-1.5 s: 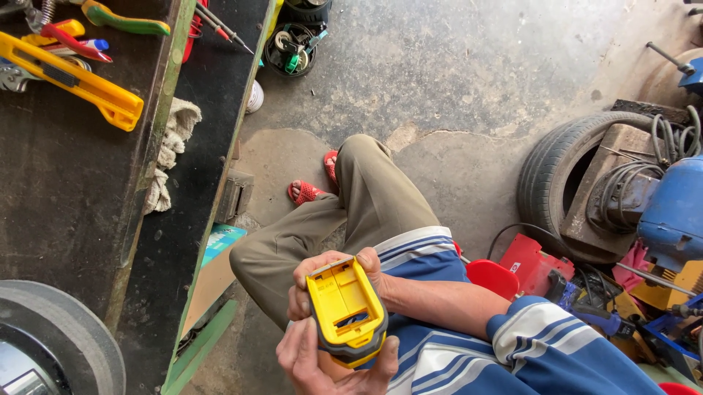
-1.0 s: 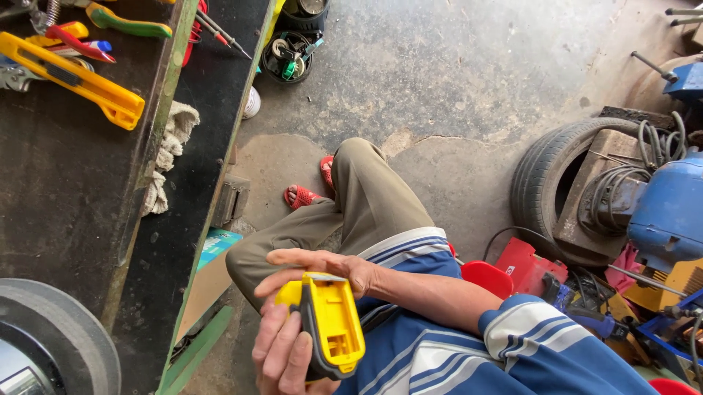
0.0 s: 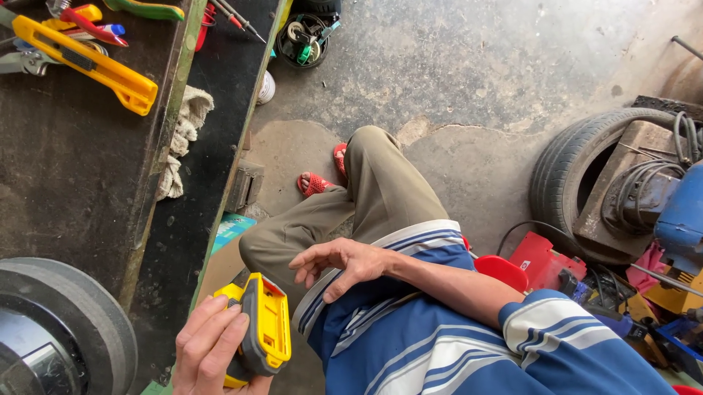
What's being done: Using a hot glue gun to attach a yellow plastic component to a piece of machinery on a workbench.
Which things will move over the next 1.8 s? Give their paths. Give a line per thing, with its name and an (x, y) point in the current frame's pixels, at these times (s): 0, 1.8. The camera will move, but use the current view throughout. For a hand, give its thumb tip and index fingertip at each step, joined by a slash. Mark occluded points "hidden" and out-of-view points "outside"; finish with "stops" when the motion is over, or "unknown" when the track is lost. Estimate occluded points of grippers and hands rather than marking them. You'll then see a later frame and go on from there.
right hand: (329, 302)/(291, 268) outside

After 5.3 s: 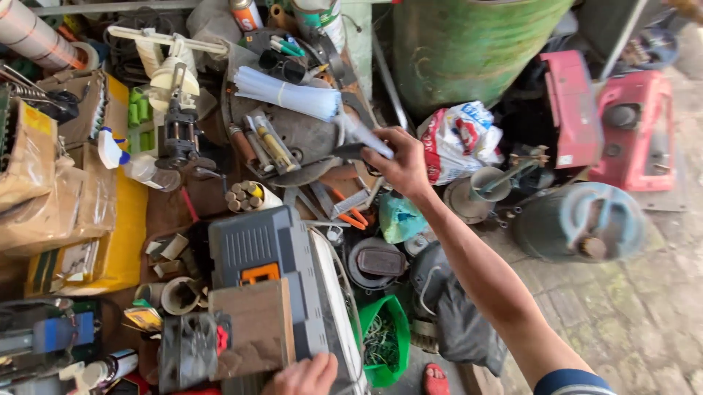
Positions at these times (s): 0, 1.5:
long translucent glue stick: (366, 137) outside
left hand: (343, 375)/(332, 360) outside
right hand: (366, 153)/(370, 138) outside

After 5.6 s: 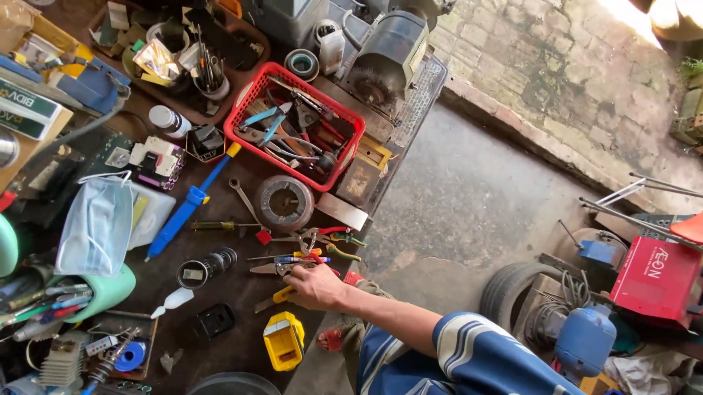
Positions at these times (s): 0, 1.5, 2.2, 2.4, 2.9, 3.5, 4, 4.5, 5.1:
wooden-handled paintbrush: hidden (267, 137) outside outside outside outside outside outside outside
yellow utility knife: (283, 294) (298, 287) stops
yellow and black Stanley polisher: (233, 385) (233, 385) outside outside outside outside outside outside outside
right hand: (290, 296)/(288, 282) (289, 142)/(286, 136) outside outside outside outside outside outside outside

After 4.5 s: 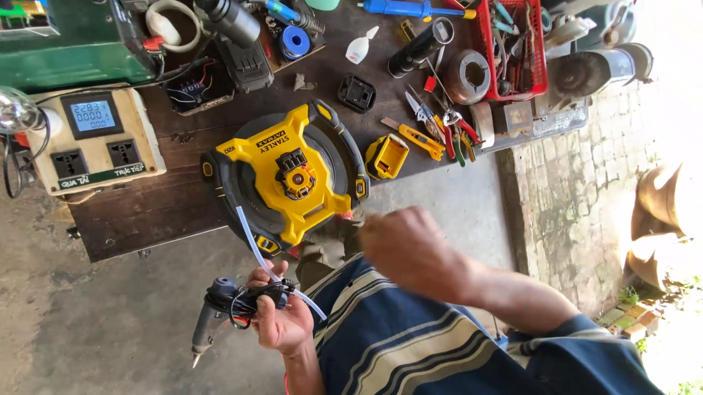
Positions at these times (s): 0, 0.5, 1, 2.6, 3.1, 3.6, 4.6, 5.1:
hot glue gun with cord: (223, 307) (211, 302) (211, 294) hidden hidden (281, 301) (127, 325) outside
long translucent glue stick: (270, 272) (260, 270) (258, 265) hidden hidden (280, 271) (199, 278) (88, 372)
wooden-handled paintbrush: (357, 223) (371, 225) (325, 143) (370, 135) (408, 217) (432, 94) (418, 118) (418, 118)
left hand: (264, 299)/(268, 285) (254, 296)/(256, 284) (253, 293)/(249, 279) unknown
right hand: (365, 242)/(368, 239) (387, 234)/(379, 229) (353, 142)/(335, 144) (375, 153)/(372, 145) (419, 221)/(408, 211) (451, 117)/(458, 99) (213, 324)/(200, 309) outside/(74, 389)

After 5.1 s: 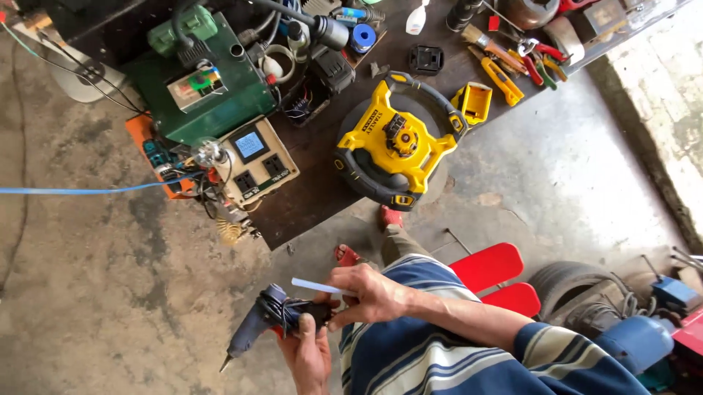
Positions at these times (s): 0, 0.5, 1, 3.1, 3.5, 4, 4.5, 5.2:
hot glue gun with cord: (269, 313) (277, 330) (273, 315) hidden (295, 310) (297, 304) (290, 282) (291, 273)
long translucent glue stick: (322, 287) (324, 287) (322, 282) (371, 269) (338, 269) (350, 258) (352, 263) (356, 269)
left hand: (310, 316)/(299, 299) (326, 332)/(312, 312) (324, 333)/(309, 314) (249, 296)/(236, 263) (304, 319)/(276, 296) (333, 338)/(334, 328) unknown
right hand: (331, 330)/(317, 300) (329, 332)/(323, 314) (324, 315)/(327, 314) (383, 288)/(370, 265) (336, 309)/(327, 303) (338, 297)/(331, 293) (325, 282)/(319, 269) (334, 267)/(318, 265)

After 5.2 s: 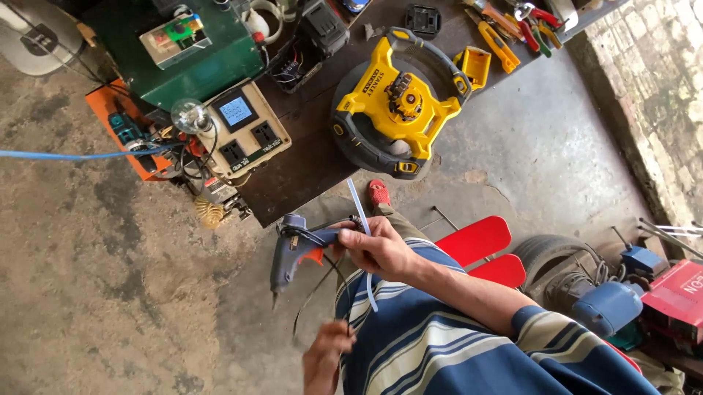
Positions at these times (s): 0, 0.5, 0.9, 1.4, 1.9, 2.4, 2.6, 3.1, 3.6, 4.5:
hot glue gun with cord: (297, 244) (298, 238) (303, 303) (299, 243) (305, 222) (288, 206) (301, 207) (299, 204) (291, 179) (310, 156)
long translucent glue stick: (366, 236) (364, 229) (322, 252) (332, 226) (339, 205) (340, 236) (349, 221) (345, 223) (350, 196) hidden
left hand: (333, 350)/(350, 351) (268, 375)/(274, 355) (246, 327)/(234, 318) (306, 327)/(312, 313) (239, 327)/(247, 318) (301, 227)/(299, 212) (313, 223)/(307, 213) (323, 211)/(313, 211) (313, 186)/(307, 192) outside
right hand: (344, 235)/(324, 235) (340, 242)/(325, 230) (326, 289)/(316, 281) (326, 252)/(314, 233) (326, 231)/(322, 217) (319, 215)/(313, 215) (323, 220)/(321, 212) (323, 221)/(319, 215) (328, 186)/(327, 204) (307, 180)/(333, 161)

